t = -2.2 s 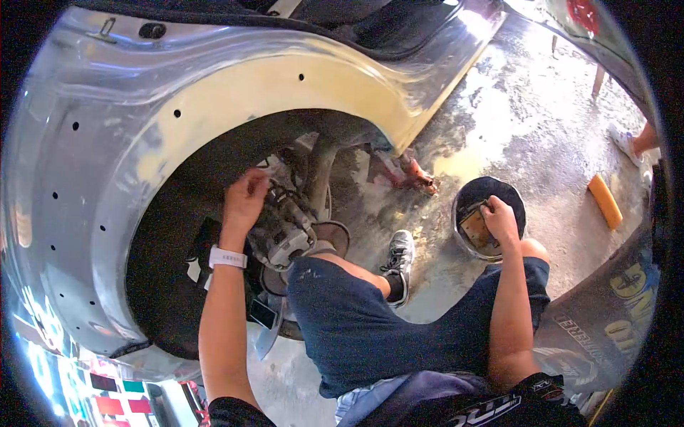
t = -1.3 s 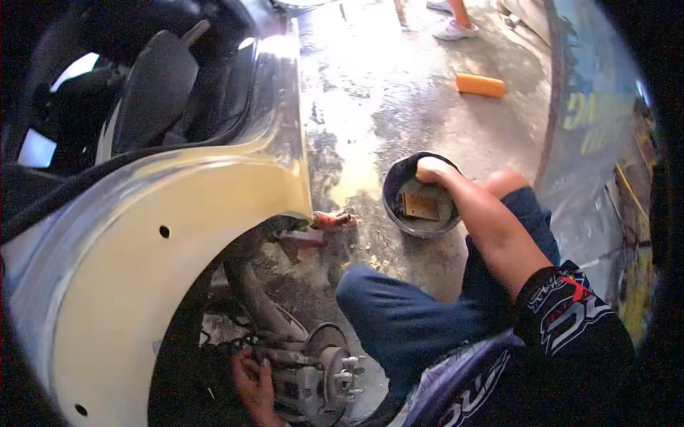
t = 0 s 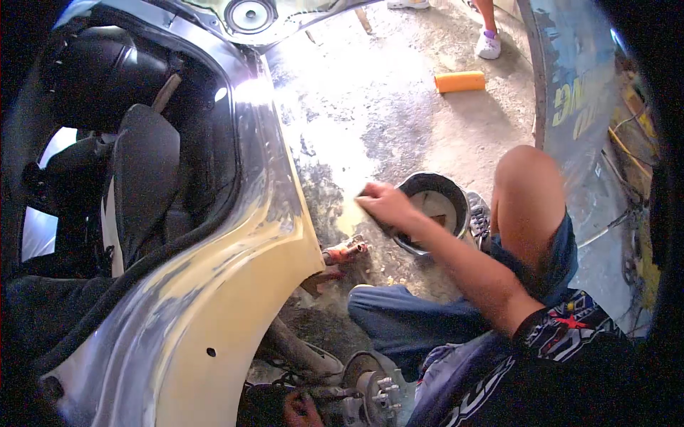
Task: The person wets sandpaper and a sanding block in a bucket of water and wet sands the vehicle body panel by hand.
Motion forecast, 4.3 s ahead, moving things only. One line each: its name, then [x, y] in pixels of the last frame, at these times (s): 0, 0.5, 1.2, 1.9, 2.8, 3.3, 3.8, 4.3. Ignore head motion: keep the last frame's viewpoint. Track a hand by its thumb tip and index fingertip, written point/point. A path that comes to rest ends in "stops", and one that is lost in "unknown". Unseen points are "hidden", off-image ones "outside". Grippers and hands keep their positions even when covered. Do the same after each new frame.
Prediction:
yellow sanding block with black handle: [436, 222] [436, 222] [436, 222] [440, 237] [438, 222] [327, 231] [323, 226] [315, 212]
dark piece of sandpaper: [373, 215] [321, 241] [399, 223] [421, 223] stops
right hand: [358, 202]/[363, 199] [307, 216]/[311, 218] [388, 200]/[390, 191] [417, 231]/[428, 221] [436, 220]/[441, 214] [323, 231]/[327, 202] [315, 223]/[321, 201] [309, 210]/[311, 190]

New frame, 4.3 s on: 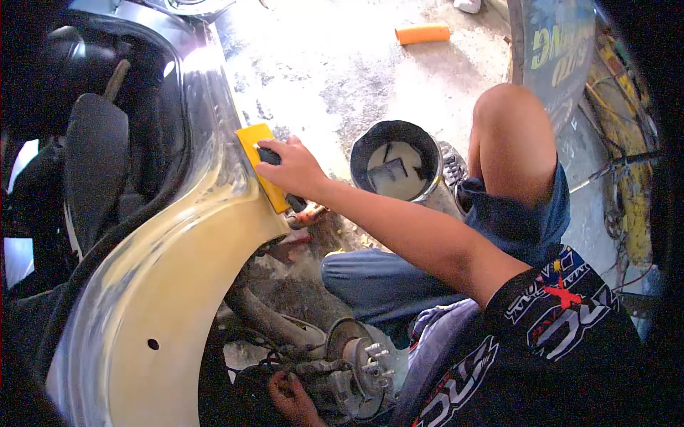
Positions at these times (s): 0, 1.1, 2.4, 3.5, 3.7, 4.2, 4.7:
yellow sanding block with black handle: [267, 168] [251, 136] [251, 137] [252, 141] [251, 128] [253, 141] [257, 142]
right hand: [262, 169]/[263, 147] [241, 136]/[252, 117] [246, 137]/[256, 119] [246, 147]/[253, 127] [241, 136]/[252, 117] [247, 151]/[253, 130] [249, 150]/[256, 131]

